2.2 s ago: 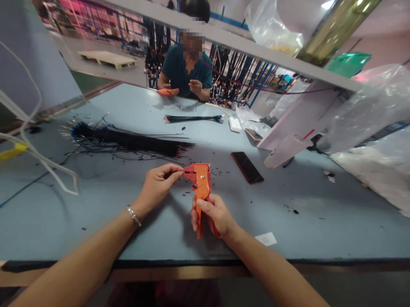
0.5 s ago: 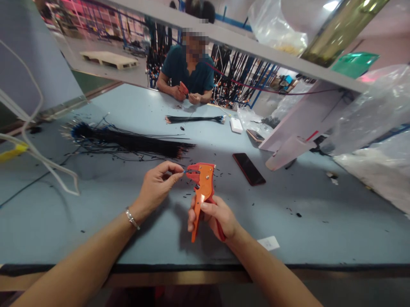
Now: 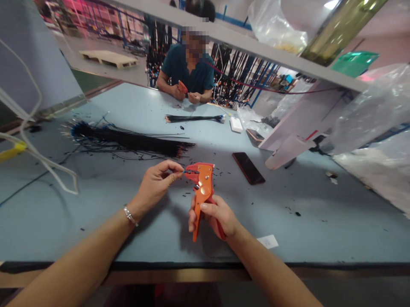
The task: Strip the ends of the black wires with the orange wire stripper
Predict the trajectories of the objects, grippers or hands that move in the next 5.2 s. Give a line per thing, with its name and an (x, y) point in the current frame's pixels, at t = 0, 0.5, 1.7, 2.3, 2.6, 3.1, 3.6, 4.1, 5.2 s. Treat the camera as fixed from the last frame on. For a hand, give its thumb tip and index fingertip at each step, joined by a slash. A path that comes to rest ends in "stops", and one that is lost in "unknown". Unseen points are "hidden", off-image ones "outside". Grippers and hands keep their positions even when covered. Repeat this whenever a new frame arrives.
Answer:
orange wire stripper: (204, 190) (204, 190) (201, 187) (199, 185) (198, 184) (195, 184) (198, 184) (205, 183) (222, 180)
thin black wire: (184, 171) (184, 173) (185, 172) (186, 179) (188, 180) (187, 180) (190, 179) (189, 176) (69, 148)
left hand: (184, 172)/(182, 172) (184, 173)/(183, 172) (183, 173)/(181, 177) (186, 180)/(182, 186) (187, 182)/(183, 188) (188, 183)/(183, 188) (192, 181)/(188, 188) (190, 175)/(187, 183) (69, 151)/(72, 152)
right hand: (200, 206)/(193, 207) (199, 203)/(196, 210) (191, 202)/(192, 201) (190, 204)/(191, 202) (190, 202)/(191, 202) (189, 201)/(190, 202) (190, 195)/(194, 203) (195, 191)/(197, 195) (220, 183)/(216, 181)

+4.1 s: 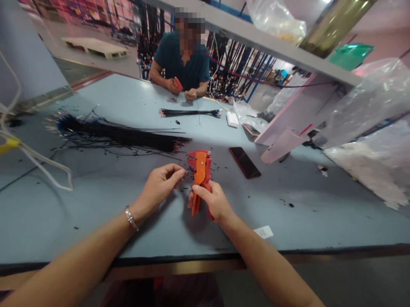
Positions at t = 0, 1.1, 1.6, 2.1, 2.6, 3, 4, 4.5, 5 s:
orange wire stripper: (202, 177) (219, 174) (217, 173) (216, 173) (216, 173) (216, 172) (216, 173) (209, 176) (202, 183)
thin black wire: (186, 171) (54, 143) hidden hidden hidden hidden hidden hidden hidden
thin black wire: (34, 169) (34, 169) (34, 169) outside (19, 140) (83, 148) (138, 173) (139, 172) (125, 161)
left hand: (186, 170)/(184, 178) (54, 147)/(57, 148) (60, 151)/(62, 144) (68, 152)/(49, 149) (28, 147)/(10, 140) (105, 138)/(104, 134) (172, 169)/(171, 173) (172, 159)/(174, 159) (170, 162)/(176, 163)
right hand: (192, 185)/(194, 190) (217, 177)/(212, 176) (216, 178)/(211, 175) (215, 177)/(211, 176) (215, 178)/(210, 176) (214, 177)/(210, 175) (213, 177)/(210, 174) (209, 192)/(199, 185) (202, 200)/(191, 194)

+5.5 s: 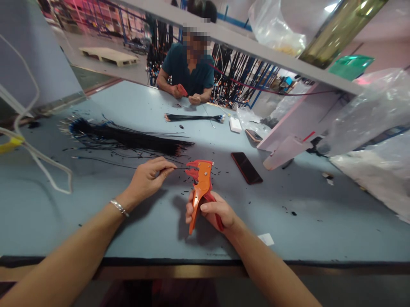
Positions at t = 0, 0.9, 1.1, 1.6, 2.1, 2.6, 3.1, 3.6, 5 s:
left hand: (174, 168)/(178, 169) (172, 168)/(177, 168) (171, 168)/(177, 167) (172, 171)/(179, 170) (174, 170)/(177, 172) (175, 172)/(180, 171) (178, 174)/(180, 174) (177, 173)/(179, 175) (177, 176)/(180, 178)
right hand: (201, 207)/(192, 200) (200, 210)/(192, 199) (200, 209)/(192, 200) (199, 212)/(190, 202) (195, 208)/(192, 198) (200, 210)/(190, 203) (198, 212)/(188, 206) (198, 211)/(189, 205) (196, 213)/(194, 213)

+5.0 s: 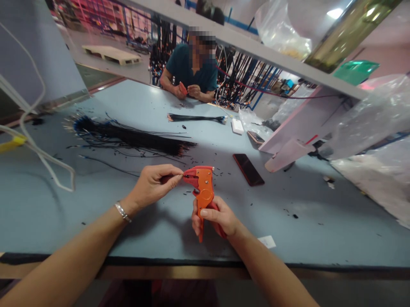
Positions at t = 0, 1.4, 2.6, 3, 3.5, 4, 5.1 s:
orange wire stripper: (205, 194) (203, 194) (218, 183) (202, 188) stops
thin black wire: (135, 175) (136, 177) (133, 177) (134, 179) (134, 182) (136, 182) (142, 186)
left hand: (181, 176)/(184, 178) (182, 176)/(184, 176) (178, 170)/(182, 170) (182, 173)/(180, 179) (179, 174)/(175, 183) (181, 176)/(176, 186) (188, 187)/(185, 196)
right hand: (200, 213)/(197, 213) (196, 212)/(194, 215) (212, 199)/(204, 193) (196, 207)/(192, 201) (190, 204)/(189, 201) (188, 207)/(189, 203) (191, 205)/(192, 205)

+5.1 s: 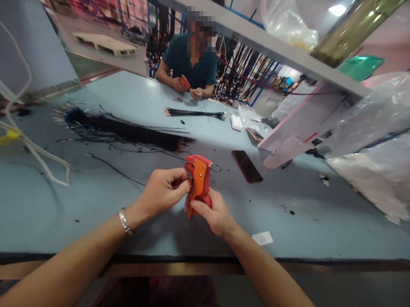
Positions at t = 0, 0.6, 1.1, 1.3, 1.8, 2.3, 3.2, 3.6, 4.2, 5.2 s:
orange wire stripper: (199, 182) (197, 181) (201, 181) (211, 179) (207, 185) (205, 187) stops
thin black wire: (138, 182) (140, 185) (139, 185) (137, 184) (128, 180) (123, 179) (124, 177) stops
left hand: (187, 184)/(183, 193) (189, 181)/(184, 190) (189, 178)/(187, 185) (187, 175)/(186, 180) (181, 168)/(181, 173) (181, 170)/(183, 172) (182, 170)/(184, 173) (183, 170)/(183, 174) (182, 169)/(184, 173) (182, 171)/(182, 176)
right hand: (190, 202)/(190, 202) (186, 193)/(192, 201) (190, 187)/(197, 196) (202, 183)/(202, 188) (210, 194)/(199, 195) (209, 200)/(196, 200) (204, 203)/(196, 205) (203, 201)/(196, 204) (201, 206)/(193, 203) (198, 207)/(196, 208)

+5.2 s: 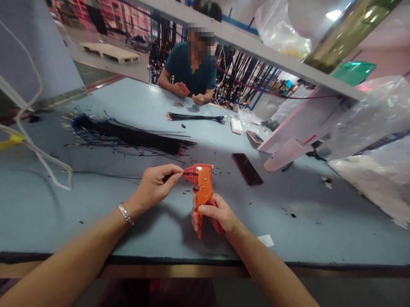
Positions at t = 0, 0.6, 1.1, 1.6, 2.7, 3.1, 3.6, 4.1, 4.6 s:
orange wire stripper: (204, 191) (204, 190) (202, 190) (201, 191) (202, 188) (230, 175) (203, 187) (202, 188) (206, 183)
left hand: (183, 173)/(183, 179) (183, 174)/(183, 178) (182, 172)/(182, 177) (181, 173)/(181, 178) (181, 174)/(181, 178) (172, 164)/(172, 168) (177, 168)/(175, 173) (180, 174)/(178, 179) (182, 173)/(178, 181)
right hand: (198, 209)/(196, 210) (200, 208)/(195, 208) (196, 207)/(196, 211) (192, 206)/(194, 211) (194, 202)/(197, 209) (222, 182)/(220, 183) (199, 205)/(192, 199) (197, 206)/(190, 199) (197, 199)/(196, 194)

